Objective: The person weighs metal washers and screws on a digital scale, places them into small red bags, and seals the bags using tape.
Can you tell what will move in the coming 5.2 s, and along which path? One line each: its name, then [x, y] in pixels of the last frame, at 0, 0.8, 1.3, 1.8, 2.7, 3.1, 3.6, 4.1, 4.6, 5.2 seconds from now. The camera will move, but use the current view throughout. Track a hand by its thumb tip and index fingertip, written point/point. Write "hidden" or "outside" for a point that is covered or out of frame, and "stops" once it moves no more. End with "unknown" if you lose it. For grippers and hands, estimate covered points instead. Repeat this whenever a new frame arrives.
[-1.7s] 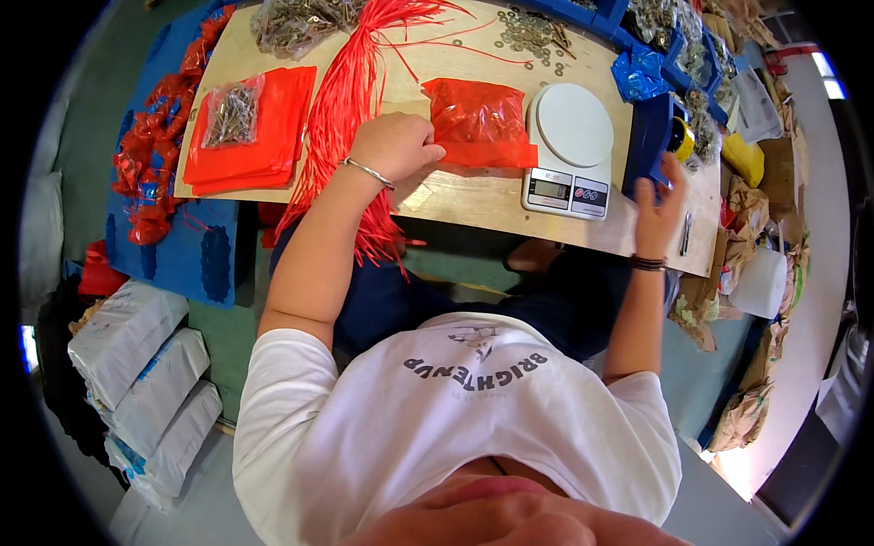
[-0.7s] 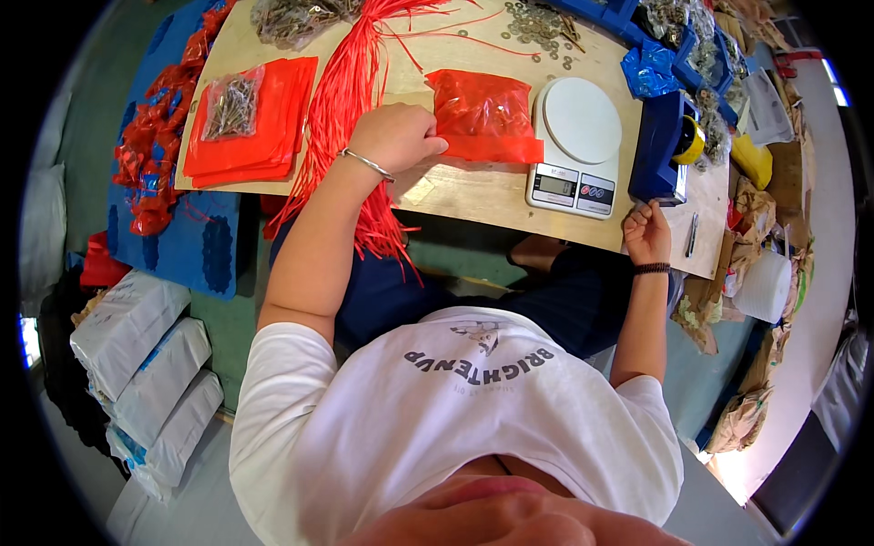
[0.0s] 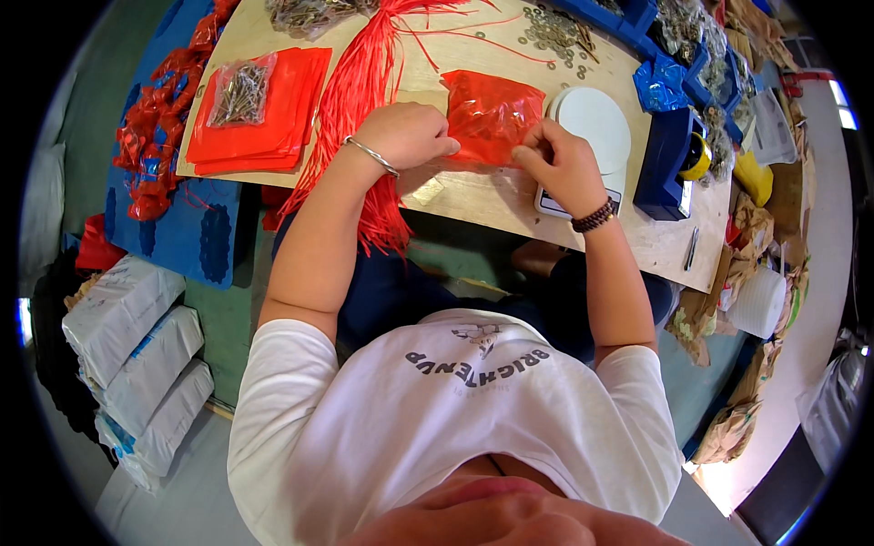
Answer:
left hand: [452, 146]/[429, 147] [449, 137]/[434, 129] [446, 134]/[436, 134] [442, 137]/[432, 137] [450, 134]/[430, 137] [464, 132]/[442, 132] [463, 135]/[440, 136] [456, 107]/[431, 119] [466, 117]/[448, 125] [464, 117]/[438, 126]
right hand: [519, 154]/[533, 152] [513, 148]/[517, 125] [496, 170]/[496, 138] unknown

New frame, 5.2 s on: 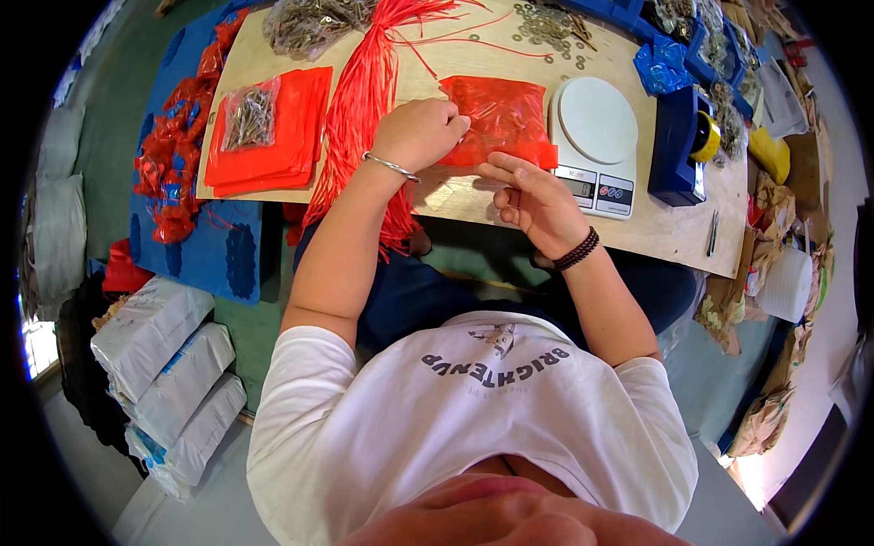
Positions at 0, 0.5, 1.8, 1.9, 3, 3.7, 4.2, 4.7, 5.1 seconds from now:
filled red plastic bag: [498, 123] [505, 123] [494, 125] [494, 126] [480, 123] [484, 132] [504, 153] stops
small blue packet: hidden hidden hidden hidden hidden hidden hidden [652, 62] [620, 73]
left hand: [466, 121]/[443, 132] [487, 117]/[469, 78] [456, 144]/[450, 124] [457, 143]/[450, 123] [443, 162]/[448, 129] [429, 133]/[435, 108] [518, 146]/[503, 100] [529, 146]/[508, 99] [537, 149]/[510, 92]
right hand: [518, 169]/[492, 158] [518, 171]/[490, 158] [487, 194]/[479, 171] [486, 200]/[478, 178] [482, 138]/[490, 91] [516, 103]/[522, 93] [580, 153]/[580, 142] [627, 72]/[639, 62] [626, 69]/[627, 56]

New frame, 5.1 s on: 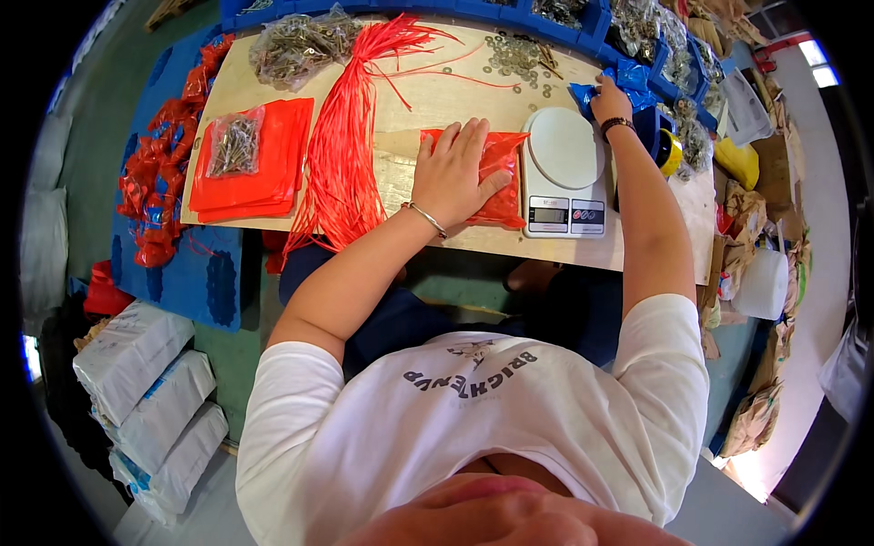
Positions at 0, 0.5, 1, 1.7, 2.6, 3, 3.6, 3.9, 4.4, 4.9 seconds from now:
small blue packet: [587, 98] [582, 93] [468, 170] [490, 159] [483, 175] stops
left hand: [507, 176]/[481, 122] [406, 85]/[423, 77] [420, 104]/[437, 97] [508, 201]/[514, 157] [637, 170]/[633, 193] [633, 167]/[632, 204] [649, 190]/[641, 185] [545, 158]/[522, 133] [440, 158]/[402, 151] [424, 160]/[402, 147]
right hand: [593, 94]/[594, 81] [581, 103]/[595, 77] [469, 169]/[454, 133] [505, 241]/[514, 199] [638, 187]/[641, 172] [628, 322]/[625, 305] [604, 306]/[602, 299] [630, 261]/[614, 268] [556, 167]/[533, 181] [560, 164]/[545, 187]

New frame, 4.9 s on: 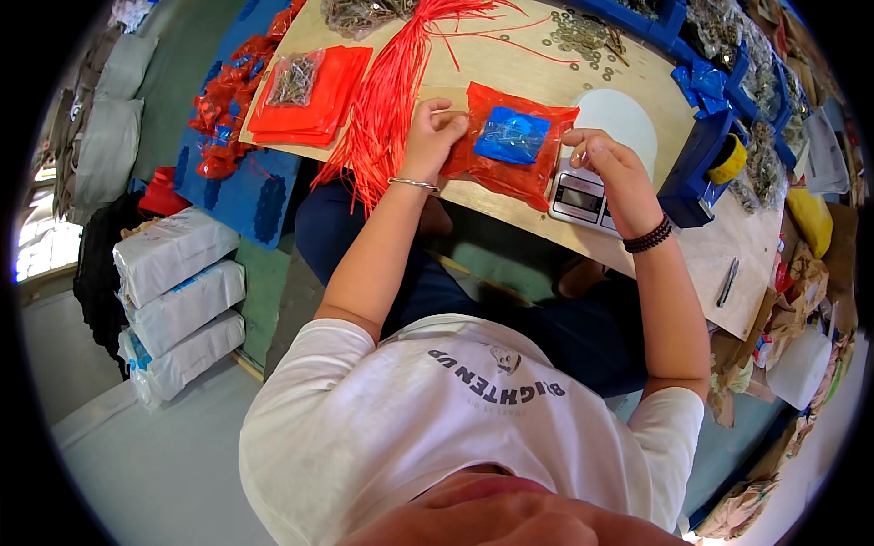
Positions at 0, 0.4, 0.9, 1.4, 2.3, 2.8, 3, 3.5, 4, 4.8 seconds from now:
filled red plastic bag: [513, 146] [518, 145] [514, 146] [504, 147] [504, 147] [504, 147] [506, 146] [500, 143] [494, 150] [488, 141]
small blue packet: [512, 136] [516, 135] [512, 136] [506, 138] [506, 138] [506, 138] [508, 140] [502, 138] [474, 155] [475, 145]
single red plastic string: [529, 48] [529, 48] [529, 48] [542, 55] [526, 142] [517, 140] [522, 153] [512, 144] [480, 166] [485, 142]
strip of clear tape: [516, 136] [531, 144] [538, 151] [547, 150] [552, 152] hidden hidden hidden hidden hidden
left hand: [466, 119]/[449, 105] [506, 170]/[481, 119] [501, 169]/[475, 117] [524, 45]/[520, 33] [516, 124]/[520, 131] [516, 101]/[526, 103] [526, 130]/[545, 102] [554, 115]/[550, 107] [506, 100]/[494, 106] [502, 86]/[506, 69]
right hand: [590, 140]/[573, 162] [589, 150]/[568, 168] [587, 154]/[565, 170] [587, 155]/[565, 167] [582, 149]/[559, 158] [564, 163]/[583, 174] [565, 163]/[581, 165] [560, 166]/[573, 163] [557, 158]/[573, 160] [496, 140]/[509, 126]

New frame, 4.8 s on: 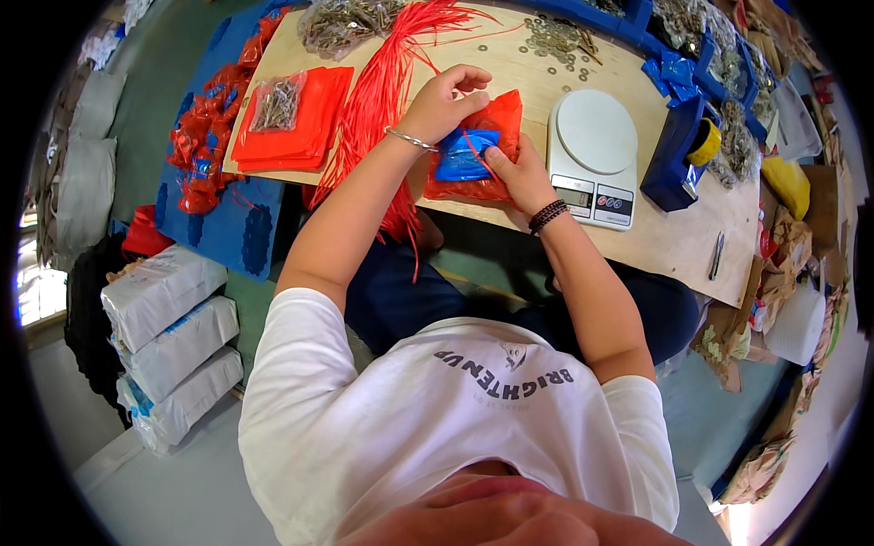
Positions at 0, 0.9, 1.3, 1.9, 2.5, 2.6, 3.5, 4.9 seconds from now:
small blue packet: [466, 156] [483, 145] [485, 145] stops
single red plastic string: [475, 152] [493, 139] [496, 141] [503, 143] [498, 141] [498, 141] [497, 131] [497, 121]
strip of clear tape: hidden [693, 191] [692, 202] [667, 195] [487, 199] [473, 204] [468, 156] hidden
left hand: [486, 96]/[489, 78] [459, 105]/[463, 92] [464, 118]/[464, 93] [473, 183]/[502, 108] [455, 181]/[459, 125] [468, 220]/[474, 152] [450, 153]/[438, 128] [447, 141]/[447, 121]
right hand: [485, 149]/[494, 134] [698, 183]/[699, 186] [693, 228]/[685, 227] [667, 205]/[664, 209] [495, 203]/[506, 201] [484, 209]/[494, 207] [482, 182]/[487, 163] [479, 182]/[492, 129]

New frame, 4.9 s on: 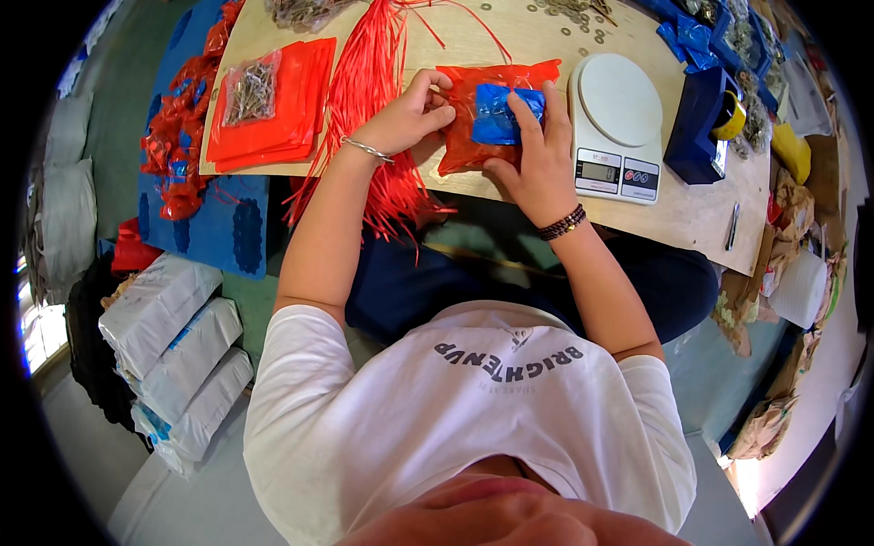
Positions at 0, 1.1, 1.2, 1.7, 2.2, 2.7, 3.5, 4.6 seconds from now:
filled red plastic bag: [497, 117] [501, 122] [501, 121] [501, 117] [498, 118] [511, 118] [518, 121] [496, 131]
small blue packet: [507, 115] [511, 115] [511, 114] [507, 114] [504, 115] [515, 114] [513, 125] [489, 142]
single red plastic string: [513, 90] [527, 116] [527, 115] [519, 113] [516, 115] [524, 119] [521, 133] [501, 144]
left hand: [453, 113]/[451, 90] [477, 141]/[452, 73] [474, 131]/[452, 71] [469, 119]/[452, 70] [466, 121]/[449, 72] [522, 138]/[518, 76] [529, 85]/[530, 50] [511, 70]/[510, 78]
right hand: [496, 159]/[511, 100] [726, 163]/[722, 163] [726, 162]/[722, 164] [720, 162]/[718, 164] [683, 175]/[679, 180] [636, 162]/[639, 178] [544, 110]/[552, 115] [500, 99]/[510, 92]

